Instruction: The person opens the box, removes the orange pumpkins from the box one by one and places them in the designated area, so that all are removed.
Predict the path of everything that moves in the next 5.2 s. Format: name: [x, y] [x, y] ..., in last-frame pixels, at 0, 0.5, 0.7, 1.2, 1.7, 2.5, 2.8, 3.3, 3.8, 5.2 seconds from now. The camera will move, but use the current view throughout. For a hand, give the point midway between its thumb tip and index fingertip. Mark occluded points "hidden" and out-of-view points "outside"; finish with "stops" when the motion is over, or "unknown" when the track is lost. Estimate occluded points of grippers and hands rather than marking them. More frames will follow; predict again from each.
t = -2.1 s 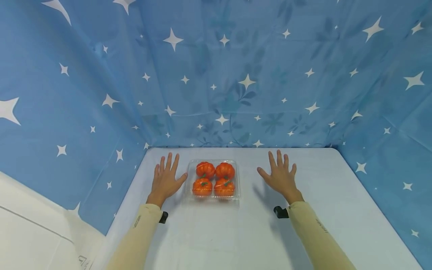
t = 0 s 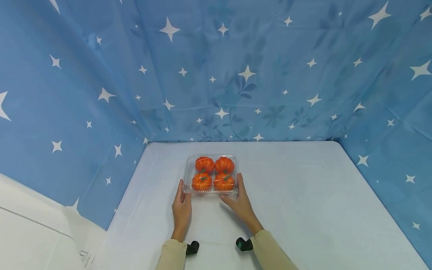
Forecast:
left hand: [188, 187] [187, 187] [189, 186] [194, 188] [194, 187] [193, 185] [197, 183] [197, 188] stops
right hand: [233, 184] [232, 184] [231, 184] [233, 184] [240, 184] [243, 154] [244, 135] [244, 137] [244, 141] [225, 171]

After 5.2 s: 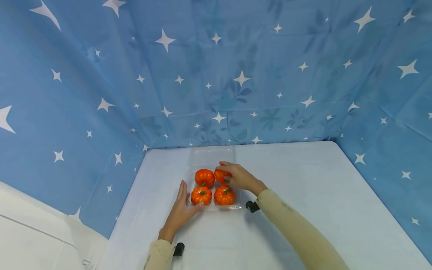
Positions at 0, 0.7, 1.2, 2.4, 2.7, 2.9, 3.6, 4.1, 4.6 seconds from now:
small orange pumpkin: [223, 175] [228, 169] [239, 167] [248, 174] stops
right hand: [224, 175] [230, 166] [245, 162] [257, 170] [259, 170] [261, 164] [233, 173] [224, 195] [223, 197]

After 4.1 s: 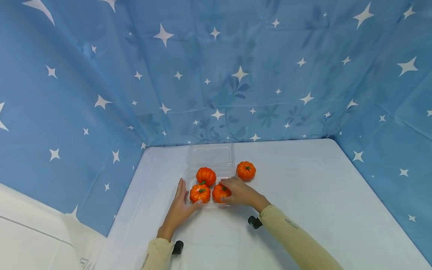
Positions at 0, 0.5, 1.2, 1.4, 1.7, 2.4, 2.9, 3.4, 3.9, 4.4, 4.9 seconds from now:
small orange pumpkin: [222, 194] [221, 193] [223, 189] [226, 186] [233, 184] [252, 185] [250, 189] stops
right hand: [223, 193] [222, 195] [223, 189] [226, 188] [233, 185] [252, 185] [251, 189] [249, 190] [249, 179] [233, 170] [213, 170]

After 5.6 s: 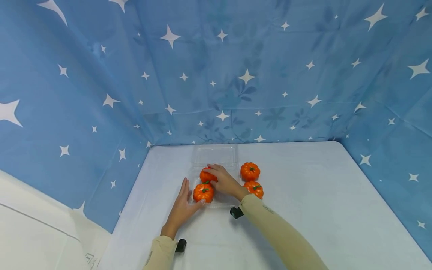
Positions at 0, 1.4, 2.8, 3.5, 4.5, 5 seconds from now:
small orange pumpkin: [209, 175] [223, 165] [272, 165] [273, 173] stops
right hand: [209, 177] [230, 161] [281, 162] [283, 170] [281, 154] [249, 154]

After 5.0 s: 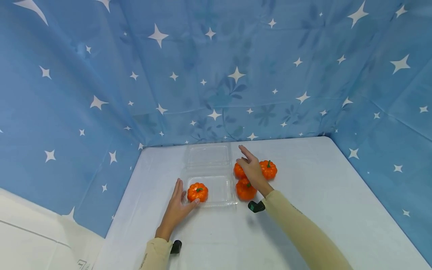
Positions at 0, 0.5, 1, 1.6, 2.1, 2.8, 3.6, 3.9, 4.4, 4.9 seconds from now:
small orange pumpkin: [198, 193] [198, 193] [198, 193] [198, 191] [199, 182] [214, 176] [246, 170] [260, 170] [271, 181] [269, 190]
right hand: [242, 152] [215, 169] [203, 188] [200, 190] [202, 181] [219, 175] [253, 170] [266, 170] [279, 182] [276, 190]

